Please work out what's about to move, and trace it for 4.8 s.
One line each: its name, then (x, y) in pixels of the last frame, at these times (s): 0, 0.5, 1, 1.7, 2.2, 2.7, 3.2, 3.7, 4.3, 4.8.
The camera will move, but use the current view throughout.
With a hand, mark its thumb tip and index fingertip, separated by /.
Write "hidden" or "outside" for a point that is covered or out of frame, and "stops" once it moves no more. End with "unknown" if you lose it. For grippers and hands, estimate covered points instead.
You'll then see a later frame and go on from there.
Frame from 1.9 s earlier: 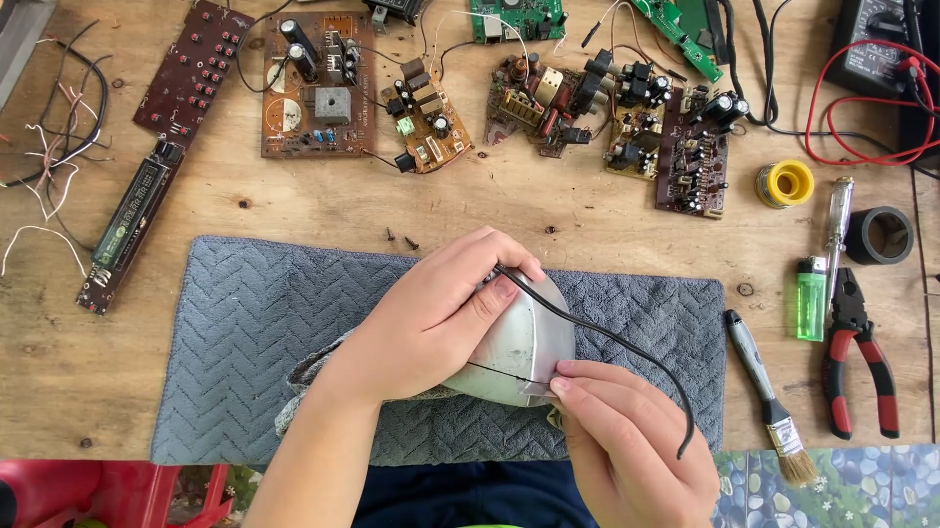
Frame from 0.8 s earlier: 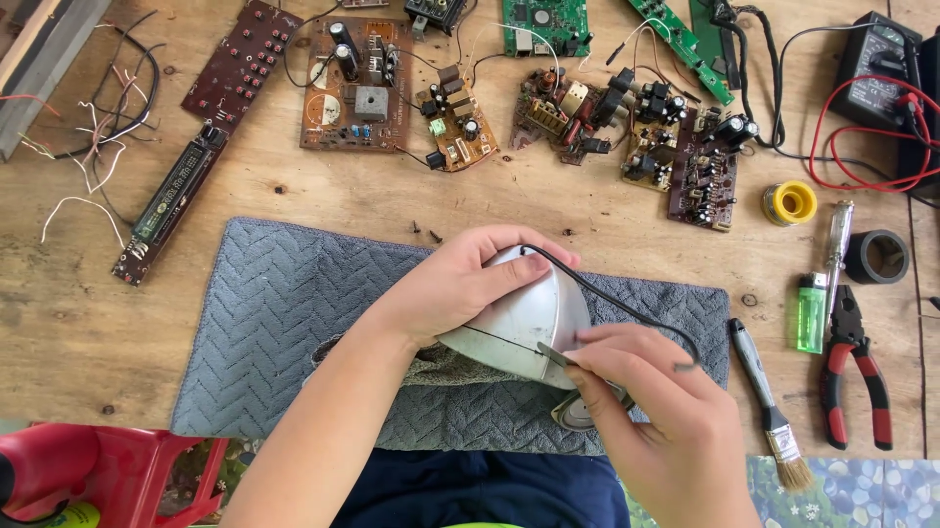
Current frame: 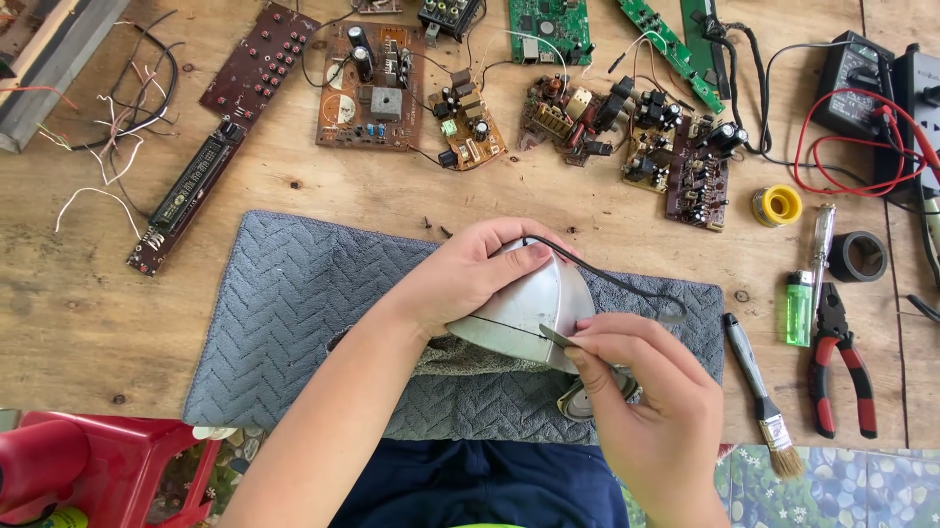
silver speaker housing with black cord: (526, 308) (523, 309) (520, 313) (522, 315) (532, 314) (547, 312) (545, 306) (540, 310) (539, 310) (532, 312)
left hand: (552, 253)/(571, 256) (549, 253)/(570, 257) (553, 257)/(575, 267) (553, 264)/(574, 271) (549, 257)/(568, 261) (547, 271)/(571, 248) (549, 267)/(573, 247) (550, 266)/(580, 257) (559, 267)/(579, 270) (559, 274)/(574, 277)
right hand: (577, 348)/(577, 351) (583, 351)/(574, 362) (575, 353)/(572, 353) (573, 356)/(573, 356) (595, 346)/(588, 346) (602, 361)/(586, 346) (635, 349)/(587, 310) (630, 352)/(588, 328) (614, 356)/(585, 339) (592, 337)/(591, 356)

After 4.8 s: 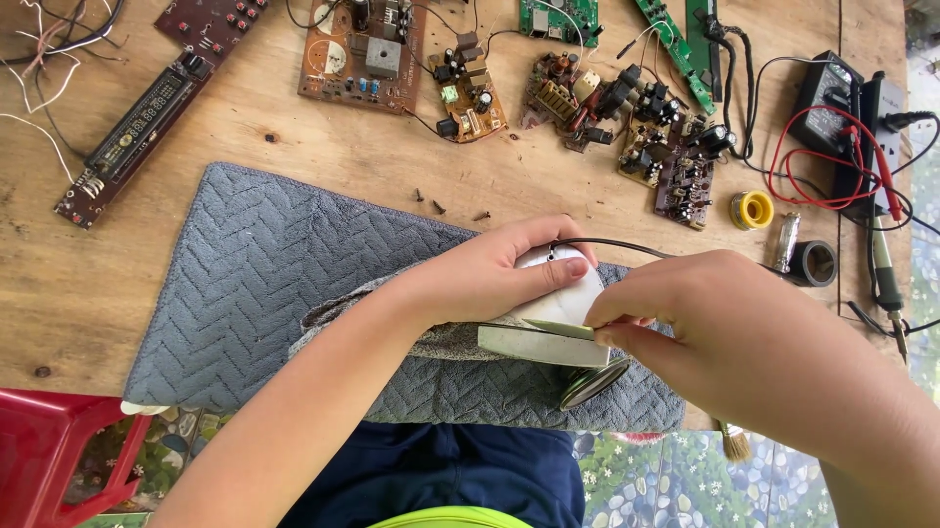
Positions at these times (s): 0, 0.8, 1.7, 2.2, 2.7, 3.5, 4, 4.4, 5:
silver speaker housing with black cord: (549, 304) (549, 309) (546, 312) (549, 313) (556, 314) (565, 313) stops
thin metal knife blade: (582, 331) (581, 332) (575, 335) (576, 337) (610, 341) (615, 398) (612, 401) (606, 379) (633, 387)
left hand: (585, 266)/(592, 270) (587, 269)/(594, 277) (585, 273)/(594, 277) (585, 276)/(597, 280) (591, 276)/(603, 276) stops
right hand: (608, 333)/(604, 351) (611, 333)/(605, 351) (609, 331)/(593, 358) (604, 334)/(595, 357) (631, 356)/(619, 343) (626, 398)/(610, 389) (623, 402)/(604, 396) (629, 391)/(602, 379) (648, 407)/(611, 399)

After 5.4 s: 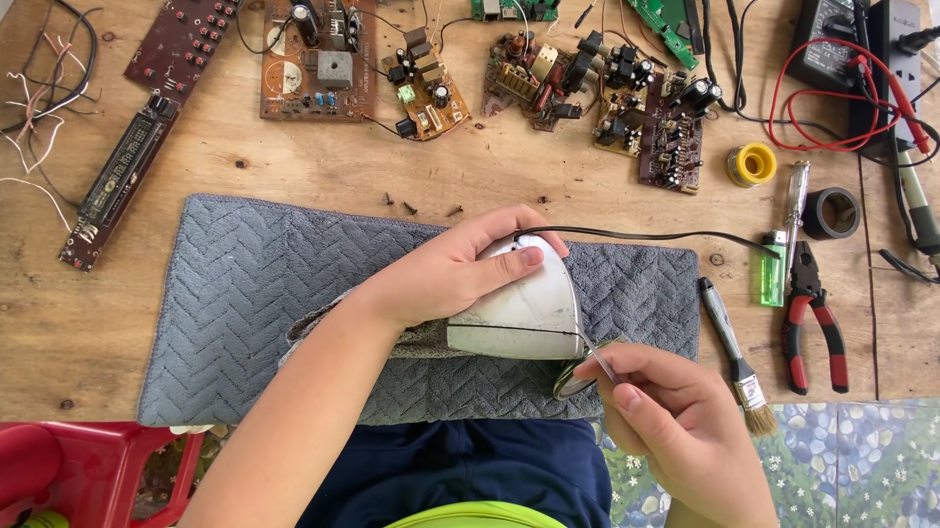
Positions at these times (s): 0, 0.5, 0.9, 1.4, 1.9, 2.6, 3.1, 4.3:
silver speaker housing with black cord: (519, 298) (520, 308) (522, 330) (520, 332) (538, 336) (539, 340) (550, 316) (571, 285)
thin metal knife blade: (605, 368) (625, 379) (661, 397) (664, 384) (630, 363) (632, 372) (636, 356) (660, 343)
left hand: (541, 253)/(565, 257) (535, 262)/(558, 255) (539, 295)/(564, 280) (543, 302)/(562, 284) (552, 309)/(570, 284) (550, 303)/(575, 285) (551, 270)/(580, 259) (545, 252)/(562, 214)
right hand: (624, 389)/(598, 360) (638, 398)/(596, 369) (670, 412)/(644, 377) (649, 406)/(627, 368) (550, 383)/(602, 349) (555, 391)/(614, 350) (572, 377)/(614, 335) (663, 348)/(650, 346)

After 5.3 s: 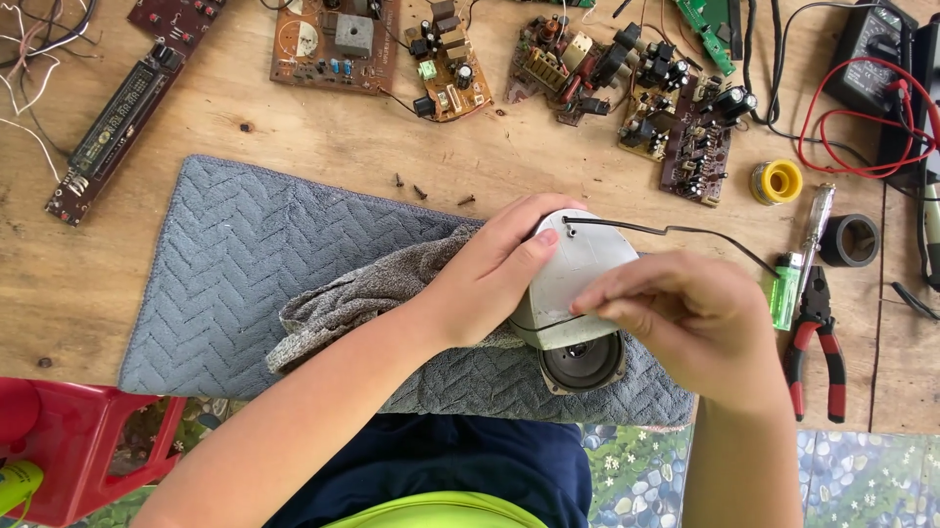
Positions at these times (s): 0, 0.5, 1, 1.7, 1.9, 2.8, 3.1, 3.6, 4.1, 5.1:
silver speaker housing with black cord: (573, 279) (562, 292) (566, 294) (559, 296) (559, 292) (555, 291) (559, 290) (604, 289) (598, 301) (576, 262)
thin metal knife blade: (590, 309) (585, 254) (591, 261) (559, 288) (557, 287) (559, 287) (594, 273) (688, 322) stops
left hand: (553, 233)/(585, 212) (572, 234)/(603, 227) (564, 234)/(597, 227) (562, 237)/(592, 228) (562, 235)/(593, 222) (559, 234)/(598, 221) (558, 233)/(600, 210) (609, 375)/(606, 253) (605, 377)/(613, 276) (566, 236)/(575, 202)
right hand: (605, 312)/(603, 297) (579, 291)/(562, 284) (583, 295)/(563, 280) (565, 307)/(561, 315) (565, 311)/(575, 325) (571, 299)/(565, 320) (577, 293)/(578, 297) (674, 328)/(663, 328) (647, 318)/(640, 248) (541, 353)/(624, 327)

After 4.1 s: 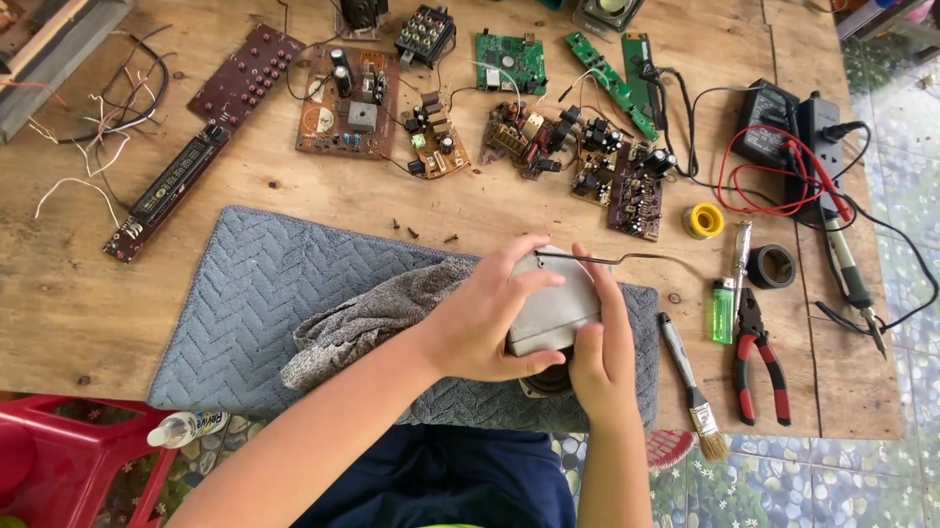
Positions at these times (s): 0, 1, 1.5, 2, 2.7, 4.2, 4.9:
silver speaker housing with black cord: (552, 301) (533, 270) (535, 267) (545, 273) (541, 263) (548, 287) (523, 285)
thin metal knife blade: (617, 323) (595, 335) stops
round black speaker driver: (548, 377) (554, 359) (550, 360) (572, 346) (541, 295) (544, 324) (523, 314)
left hand: (560, 359)/(560, 278) (521, 247)/(531, 228) (515, 244)/(537, 247) (514, 243)/(540, 241) (525, 246)/(533, 226) (539, 274)/(527, 245) (516, 234)/(517, 248)
right hand: (591, 313)/(582, 260) (516, 358)/(578, 326) (514, 358)/(580, 339) (518, 344)/(595, 344) (492, 300)/(546, 283) (503, 344)/(609, 309) (496, 360)/(536, 293)

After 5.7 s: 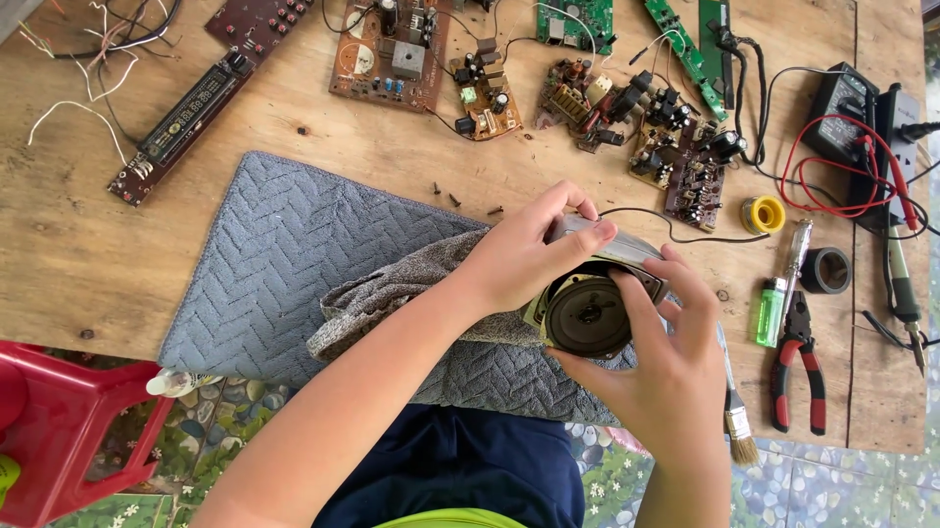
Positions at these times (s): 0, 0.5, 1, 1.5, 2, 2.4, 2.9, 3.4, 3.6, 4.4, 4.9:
silver speaker housing with black cord: (593, 279) (584, 271) (583, 271) (569, 268) (566, 265) (566, 265) (566, 266) (567, 270) stops
round black speaker driver: (590, 312) (621, 324) (622, 306) (605, 301) (601, 298) (611, 299) (613, 309) (608, 312) (618, 308) (602, 296) (598, 297)
left hand: (609, 229)/(590, 233) (605, 250)/(602, 217) (597, 252)/(588, 216) (589, 250)/(579, 230) (581, 241)/(574, 234) (583, 241)/(574, 235) (584, 247)/(572, 236) (586, 253)/(576, 235) (584, 248)/(577, 233) (584, 241)/(579, 233) (593, 246)/(582, 237)
right hand: (557, 346)/(617, 283) (580, 374)/(645, 282) (595, 352)/(645, 273) (569, 342)/(622, 274) (562, 337)/(623, 267) (583, 349)/(636, 273) (599, 365)/(638, 275) (579, 361)/(634, 275) (588, 357)/(649, 272) (555, 329)/(644, 255) (560, 339)/(621, 274)

